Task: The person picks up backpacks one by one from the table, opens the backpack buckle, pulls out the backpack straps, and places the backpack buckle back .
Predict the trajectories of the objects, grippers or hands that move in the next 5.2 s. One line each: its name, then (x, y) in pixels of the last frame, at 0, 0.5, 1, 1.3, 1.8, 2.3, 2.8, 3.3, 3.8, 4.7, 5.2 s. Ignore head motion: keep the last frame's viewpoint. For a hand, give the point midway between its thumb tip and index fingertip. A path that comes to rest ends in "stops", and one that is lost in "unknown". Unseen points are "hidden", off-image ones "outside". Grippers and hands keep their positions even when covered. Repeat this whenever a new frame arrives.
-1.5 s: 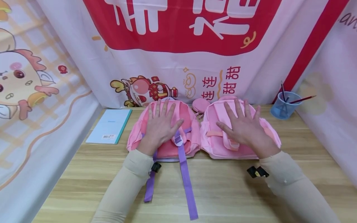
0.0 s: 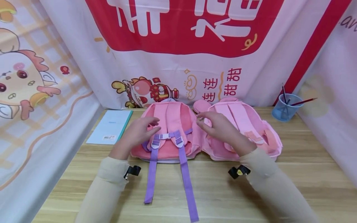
left hand: (158, 125) (156, 134) (159, 137) (160, 138) (160, 136) stops
right hand: (194, 121) (176, 129) (167, 136) (165, 137) (163, 135) (164, 134) (163, 135) (166, 131) (170, 130) (173, 135) (173, 136)

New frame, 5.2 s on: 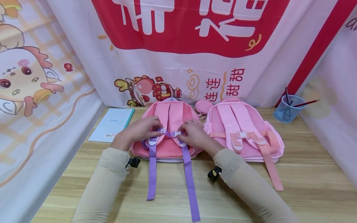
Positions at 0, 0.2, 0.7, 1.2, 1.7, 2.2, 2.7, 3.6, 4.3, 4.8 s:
left hand: (161, 133) (161, 133) (159, 130) (156, 126) stops
right hand: (175, 135) (174, 134) (166, 133) (161, 131) (161, 126) (162, 121) (160, 122) (156, 122) (162, 124) (160, 123)

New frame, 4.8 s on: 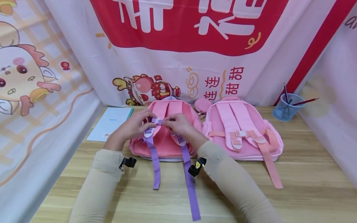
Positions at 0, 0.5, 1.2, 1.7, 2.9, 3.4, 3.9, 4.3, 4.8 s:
left hand: (155, 122) (156, 124) (156, 123) (156, 123) (157, 124) (157, 125) (158, 126) (158, 127) (158, 130)

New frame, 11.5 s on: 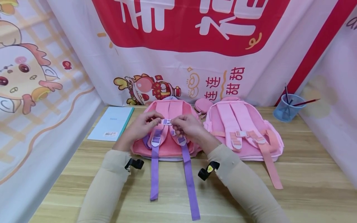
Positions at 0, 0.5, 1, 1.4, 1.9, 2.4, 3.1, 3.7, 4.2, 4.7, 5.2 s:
left hand: (160, 119) (162, 122) (162, 122) (162, 123) (162, 123) (163, 123) stops

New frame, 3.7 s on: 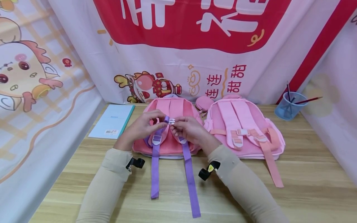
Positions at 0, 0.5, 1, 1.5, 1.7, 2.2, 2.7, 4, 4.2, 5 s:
left hand: (165, 123) (165, 123) (165, 122) (166, 123) (166, 123) (165, 125) (165, 125) (172, 119) (173, 121) (168, 120)
right hand: (170, 122) (169, 121) (170, 121) (171, 122) (173, 121) (178, 121) (178, 123) (179, 119) (179, 119) (174, 130)

